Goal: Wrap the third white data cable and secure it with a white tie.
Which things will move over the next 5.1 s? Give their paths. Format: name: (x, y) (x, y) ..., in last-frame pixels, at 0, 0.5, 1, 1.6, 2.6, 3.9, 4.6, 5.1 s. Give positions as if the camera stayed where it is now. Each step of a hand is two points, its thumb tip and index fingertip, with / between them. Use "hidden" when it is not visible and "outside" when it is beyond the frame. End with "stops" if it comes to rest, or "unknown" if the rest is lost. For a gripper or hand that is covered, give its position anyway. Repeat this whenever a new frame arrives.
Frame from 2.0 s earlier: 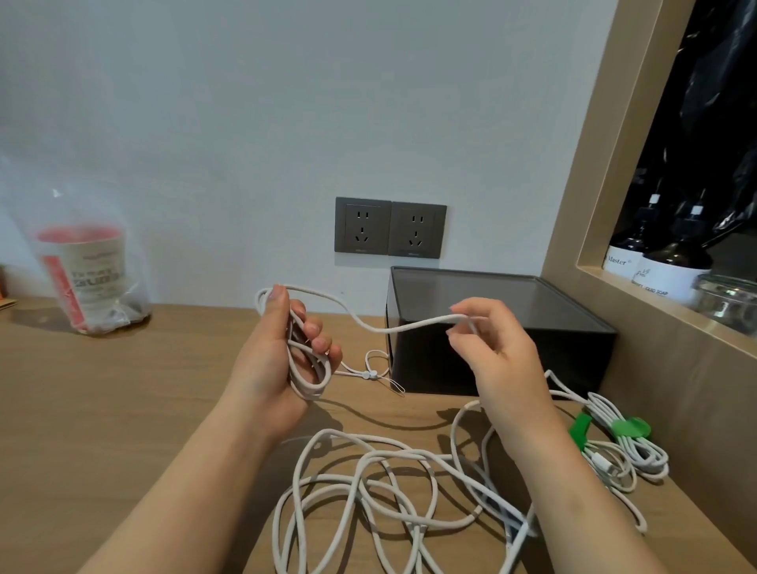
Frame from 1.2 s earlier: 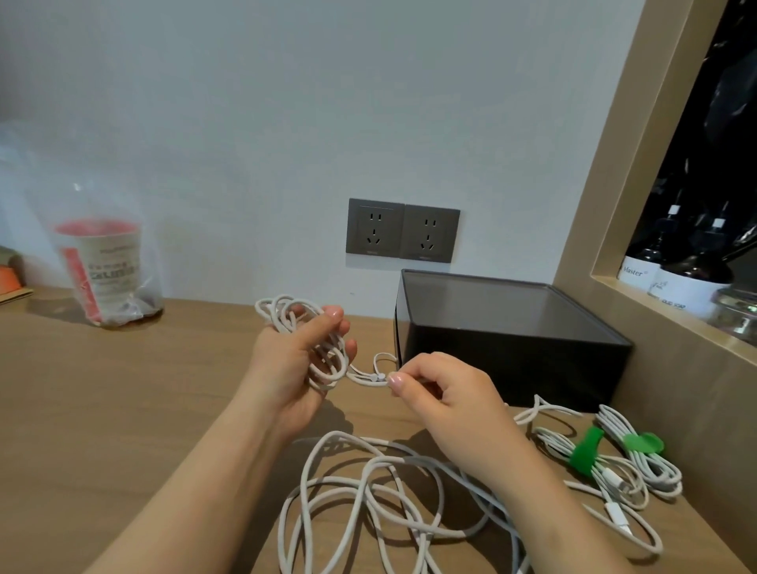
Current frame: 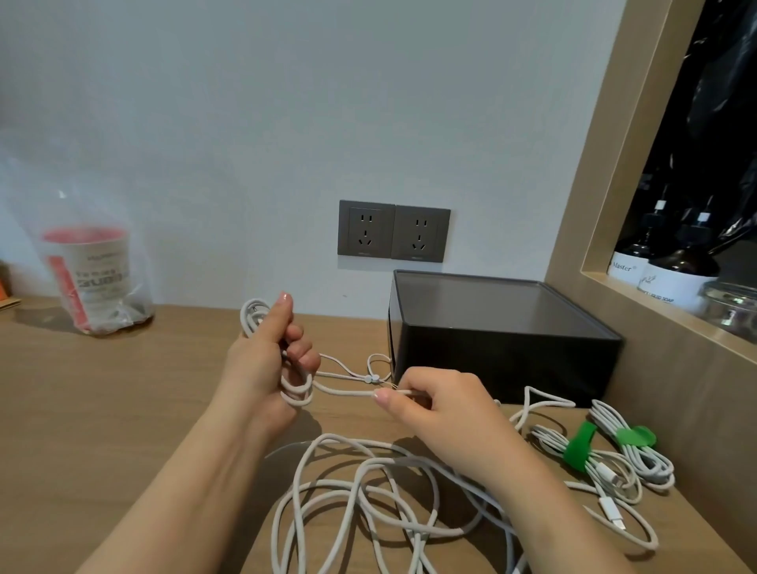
long white data cable: (293, 376) (289, 384) (281, 319) (323, 368) (347, 358) (307, 364) (300, 325) (280, 356)
left hand: (291, 289)/(288, 315) (305, 303)/(285, 317) (309, 314)/(295, 323) (366, 339)/(359, 336) (407, 389)/(383, 366) (317, 285)/(331, 323) (334, 317)/(314, 316) (276, 299)/(282, 310)
right hand: (371, 386)/(386, 409) (431, 348)/(442, 353) (428, 358)/(412, 355) (410, 352)/(410, 349) (420, 340)/(436, 360) (401, 361)/(370, 334) (338, 404)/(324, 389) (410, 359)/(399, 357)

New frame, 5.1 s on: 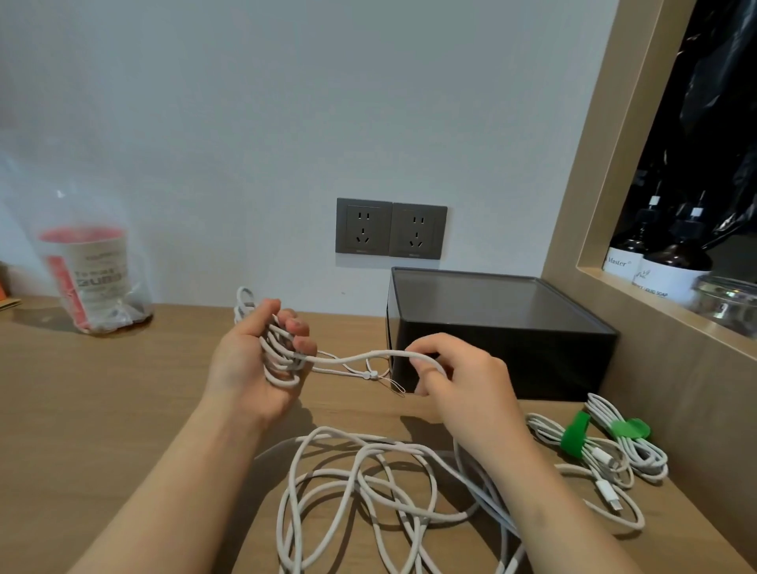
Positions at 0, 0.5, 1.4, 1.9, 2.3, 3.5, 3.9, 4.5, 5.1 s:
long white data cable: (279, 353) (270, 371) (272, 370) (272, 372) (280, 369) (375, 383) (370, 373) (329, 341) (324, 334)
left hand: (275, 296)/(281, 308) (242, 261)/(272, 298) (247, 278)/(279, 311) (300, 280)/(322, 292) (299, 281)/(318, 298) (414, 428)/(403, 420) (402, 397)/(391, 407) (365, 339)/(354, 350) (372, 330)/(339, 345)
right hand: (408, 354)/(396, 352) (417, 346)/(420, 364) (424, 342)/(406, 403) (402, 359)/(429, 389) (515, 297)/(496, 343) (451, 312)/(448, 331) (458, 310)/(453, 327) (445, 319)/(430, 312) (449, 318)/(442, 310)

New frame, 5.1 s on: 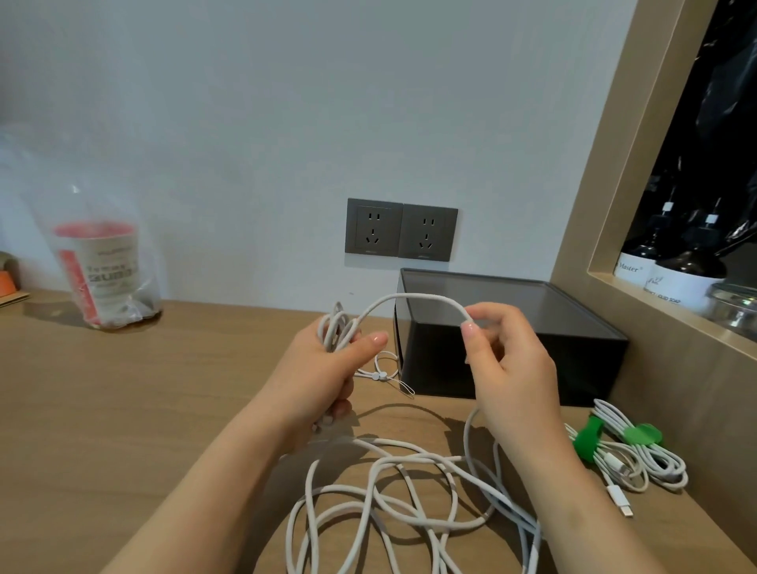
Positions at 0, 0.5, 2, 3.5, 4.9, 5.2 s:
long white data cable: (338, 334) (330, 366) (293, 375) (375, 367) (338, 336) (309, 321)
left hand: (386, 331)/(353, 345) (328, 280)/(350, 328) (273, 286)/(294, 301) (402, 383)/(392, 388) (376, 353)/(363, 352) (359, 327)/(341, 329)
right hand: (463, 320)/(457, 312) (385, 375)/(361, 355) (400, 381)/(423, 402) (430, 336)/(438, 355) (447, 336)/(444, 354) (442, 331)/(450, 355)

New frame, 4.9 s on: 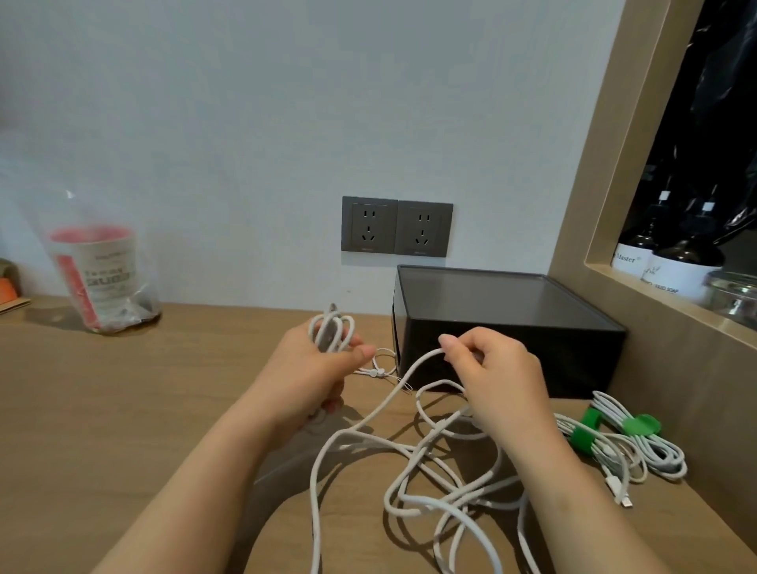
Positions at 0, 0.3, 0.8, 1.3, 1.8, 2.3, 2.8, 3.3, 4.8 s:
long white data cable: (332, 334) (303, 319) (374, 363) (342, 333) (298, 317) (312, 326) (300, 321) (298, 360) (279, 367)
left hand: (371, 350)/(358, 349) (351, 324)/(334, 326) (398, 377)/(394, 378) (358, 331)/(349, 341) (341, 315)/(316, 333) (363, 303)/(338, 327) (349, 318)/(318, 318) (287, 293)/(290, 313) (260, 273)/(280, 295)
right hand: (441, 331)/(439, 350) (436, 326)/(445, 350) (432, 327)/(433, 337) (432, 331)/(425, 337) (437, 333)/(434, 370) (392, 348)/(378, 327) (345, 395)/(321, 366) (369, 380)/(390, 400) (495, 307)/(496, 322)

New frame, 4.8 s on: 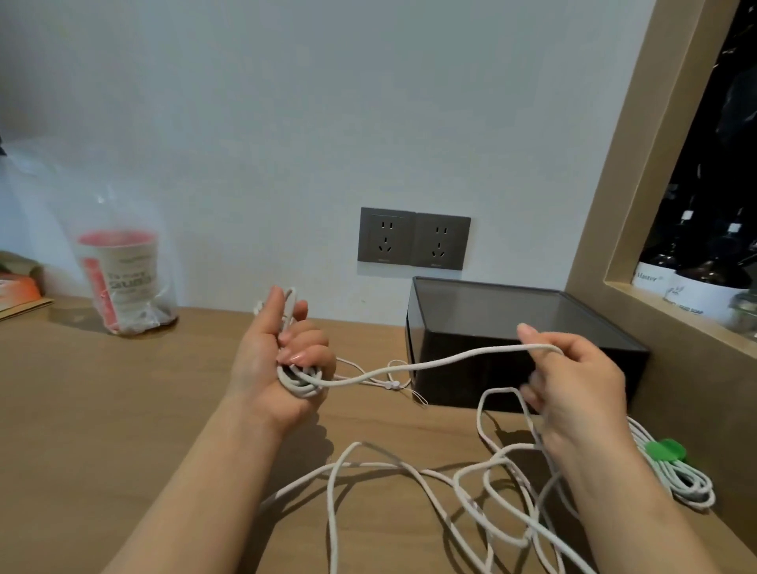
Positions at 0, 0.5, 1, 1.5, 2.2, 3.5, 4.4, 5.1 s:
long white data cable: (298, 376) (287, 382) (363, 349) (402, 390) (349, 338) (327, 344) (331, 341) (336, 376)
left hand: (283, 282)/(302, 304) (275, 292)/(278, 321) (424, 385)/(397, 365) (436, 422)/(421, 421) (369, 362)/(368, 365) (373, 347)/(371, 352) (378, 312)/(363, 343) (340, 305)/(364, 321)
right hand: (516, 323)/(517, 338) (483, 366)/(472, 408) (494, 322)/(505, 376) (500, 313)/(477, 356) (458, 335)/(444, 350) (484, 353)/(475, 326) (430, 365)/(410, 326) (389, 396)/(362, 386)

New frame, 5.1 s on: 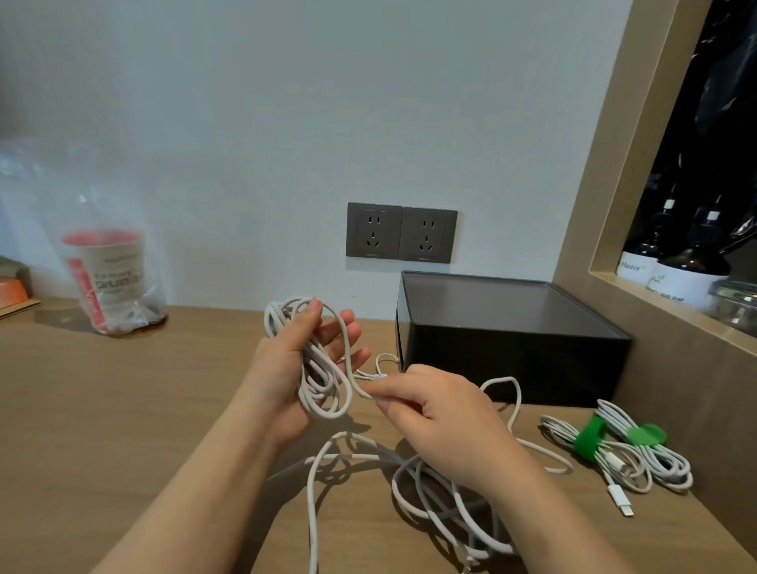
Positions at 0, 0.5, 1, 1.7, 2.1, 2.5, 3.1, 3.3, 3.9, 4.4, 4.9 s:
long white data cable: (319, 369) (323, 372) (310, 383) (298, 364) (322, 373) (335, 375) (330, 374) (335, 376) (292, 370) (307, 368) (298, 342)
left hand: (323, 299)/(346, 314) (333, 308)/(352, 308) (308, 298)/(309, 314) (297, 300)/(266, 270) (315, 298)/(300, 303) (322, 295)/(320, 315) (322, 307)/(309, 306) (339, 313)/(317, 298) (301, 292)/(294, 304) (307, 303)/(283, 295) (287, 296)/(253, 277)
right hand: (372, 388)/(346, 379) (364, 397)/(356, 401) (351, 401)/(360, 408) (392, 389)/(391, 397) (329, 421)/(348, 414) (348, 388)/(372, 420) (342, 396)/(349, 412) (338, 400)/(347, 420) (451, 347)/(451, 364) (410, 372)/(406, 326) (437, 352)/(429, 341)

